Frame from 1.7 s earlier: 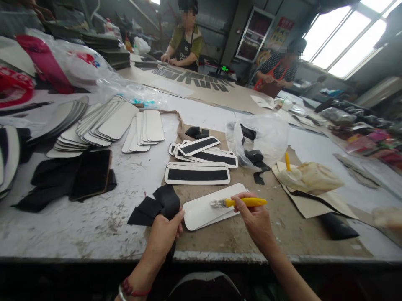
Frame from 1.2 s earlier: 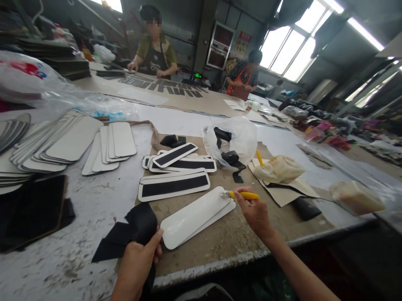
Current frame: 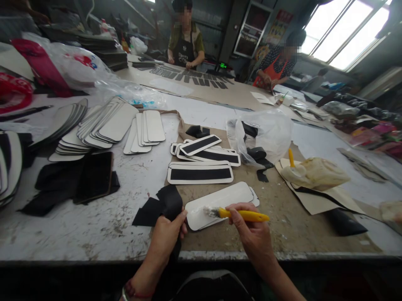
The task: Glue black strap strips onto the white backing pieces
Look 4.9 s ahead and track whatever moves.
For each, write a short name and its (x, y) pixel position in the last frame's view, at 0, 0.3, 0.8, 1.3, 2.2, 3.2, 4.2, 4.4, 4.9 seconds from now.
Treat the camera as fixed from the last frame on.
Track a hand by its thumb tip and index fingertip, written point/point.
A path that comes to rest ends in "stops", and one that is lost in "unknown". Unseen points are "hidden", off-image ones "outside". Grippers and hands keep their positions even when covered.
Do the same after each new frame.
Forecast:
yellow-handled glue brush: (237, 215) (234, 209) (271, 194) (272, 216) (230, 210) (194, 223) (208, 242) (210, 243) (217, 241)
bunch of black strap strips: (161, 209) (162, 208) (166, 207) (169, 207) (157, 218) (164, 235) (173, 259) (175, 259) (178, 260)
left hand: (190, 209)/(189, 215) (191, 208)/(188, 215) (192, 209)/(186, 226) (193, 209)/(186, 222) (174, 209)/(181, 214) (179, 234)/(194, 238) (179, 251)/(191, 230) (187, 251)/(192, 234) (192, 247)/(189, 235)
right hand: (231, 212)/(229, 212) (232, 206)/(230, 205) (269, 192)/(266, 191) (269, 213)/(264, 212) (210, 209)/(216, 220) (163, 228)/(178, 235) (185, 264)/(194, 257) (192, 259)/(199, 262) (203, 250)/(216, 261)

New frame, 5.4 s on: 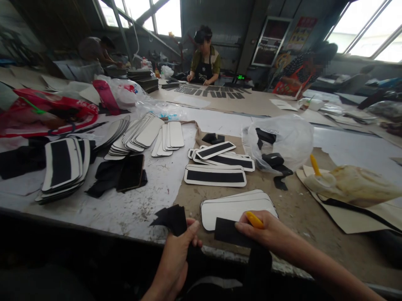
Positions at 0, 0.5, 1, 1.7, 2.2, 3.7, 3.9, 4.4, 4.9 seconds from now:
yellow-handled glue brush: (257, 222) (243, 206) (227, 204) (225, 203) (270, 207) (288, 213) (292, 207) (300, 216) (297, 212)
bunch of black strap strips: (174, 222) (190, 208) (189, 207) (195, 205) (185, 205) (189, 205) (188, 206) (180, 208) (172, 201)
black strap strip: (251, 242) (246, 224) (237, 222) (237, 223) (236, 216) (234, 219) (229, 218) (243, 212) (235, 209)
left hand: (201, 221)/(195, 222) (209, 215)/(203, 218) (206, 214)/(202, 218) (209, 213)/(204, 222) (204, 214)/(197, 218) (209, 213)/(200, 217) (208, 212)/(197, 212) (198, 209)/(194, 212) (195, 205)/(191, 201)
right hand: (236, 225)/(248, 235) (230, 212)/(242, 218) (220, 209)/(225, 215) (218, 210)/(224, 215) (263, 213)/(269, 218) (265, 208)/(271, 208) (279, 202)/(281, 207) (275, 200)/(284, 211) (272, 195)/(281, 207)

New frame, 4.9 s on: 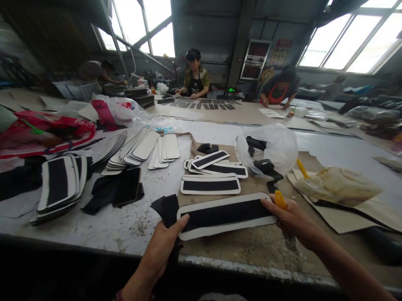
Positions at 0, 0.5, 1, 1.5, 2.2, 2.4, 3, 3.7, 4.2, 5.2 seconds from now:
yellow-handled glue brush: (284, 214) (284, 214) (284, 214) (278, 211) (269, 183) (267, 186) (264, 187) (274, 191) (273, 197) (256, 185)
bunch of black strap strips: (168, 212) (167, 213) (172, 210) (174, 209) (165, 194) (176, 200) (187, 180) (177, 185) (171, 191) (173, 184)
white rounded backing piece: (227, 216) (228, 216) (227, 213) (225, 209) (229, 183) (226, 186) (227, 185) (222, 187) (218, 192) (212, 183)
black strap strip: (227, 215) (228, 216) (225, 213) (225, 209) (229, 182) (226, 185) (227, 185) (222, 187) (218, 191) (212, 182)
left hand: (190, 214)/(187, 211) (190, 216)/(189, 211) (193, 214)/(188, 210) (192, 211)/(187, 210) (183, 193)/(180, 198) (192, 199)/(189, 205) (199, 183)/(197, 188) (192, 185)/(187, 191) (190, 192)/(185, 193) (187, 181)/(181, 191)
right hand: (261, 199)/(271, 210) (267, 198)/(269, 207) (267, 192)/(269, 207) (261, 198)/(264, 203) (255, 181)/(263, 188) (257, 186)/(264, 197) (250, 187)/(257, 192) (254, 181)/(262, 188) (251, 185)/(259, 191) (239, 174)/(245, 180)

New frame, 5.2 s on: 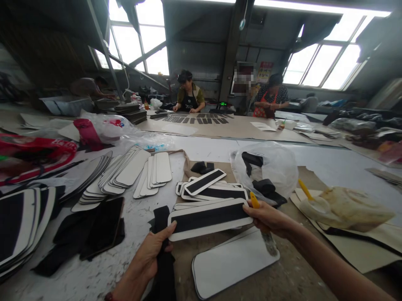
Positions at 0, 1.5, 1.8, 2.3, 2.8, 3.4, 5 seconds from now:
yellow-handled glue brush: (261, 219) (251, 268) (235, 274) (274, 259) (292, 255) (231, 274) (375, 217)
bunch of black strap strips: (161, 226) (180, 282) (179, 280) (178, 276) (178, 274) (177, 277) hidden
left hand: (179, 220)/(171, 233) (200, 277)/(192, 284) (198, 280)/(188, 293) (196, 280)/(183, 300) (197, 277)/outside (194, 283)/outside unknown
right hand: (241, 205)/(248, 211) (251, 246)/(244, 259) (228, 259)/(232, 267) (261, 245)/(269, 258) (275, 244)/(283, 257) (223, 257)/(227, 268) (369, 211)/(370, 213)

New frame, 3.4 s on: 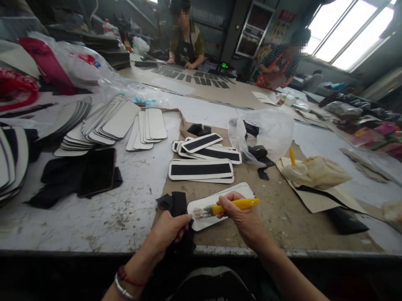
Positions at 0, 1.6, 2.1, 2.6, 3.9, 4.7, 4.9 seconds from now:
yellow-handled glue brush: (227, 207) (346, 175) (319, 164) hidden (235, 201) (278, 197) (284, 193)
bunch of black strap strips: (177, 211) hidden hidden (185, 202) stops
right hand: (222, 196)/(223, 204) (345, 170)/(343, 172) (310, 161)/(311, 164) unknown

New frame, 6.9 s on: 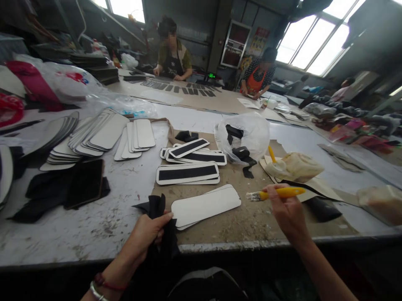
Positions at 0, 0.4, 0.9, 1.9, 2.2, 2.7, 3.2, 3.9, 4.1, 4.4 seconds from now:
yellow-handled glue brush: (276, 194) (254, 203) (224, 243) (251, 198) (202, 207) (185, 203) (183, 203) (183, 201) (192, 200) (235, 192)
bunch of black strap strips: (157, 213) (148, 227) (181, 243) (147, 254) (148, 215) (155, 209) (155, 209) (159, 204) stops
black strap strip: hidden hidden (201, 234) (253, 222) (217, 221) (208, 215) (207, 216) (208, 216) (206, 211) (210, 206)
left hand: (175, 211)/(170, 216) (167, 223)/(173, 231) (203, 250)/(203, 261) (170, 250)/(169, 257) (169, 215)/(167, 220) (173, 214)/(171, 216) (173, 214)/(172, 221) (177, 209)/(173, 222) (179, 210)/(173, 226) (180, 209)/(174, 225)
right hand: (269, 187)/(266, 189) (236, 199)/(235, 200) (205, 228)/(211, 232) (230, 207)/(236, 210) (198, 217)/(206, 218) (183, 211)/(187, 210) (182, 211)/(185, 208) (182, 210)/(185, 207) (193, 212)/(196, 206) (229, 199)/(232, 201)

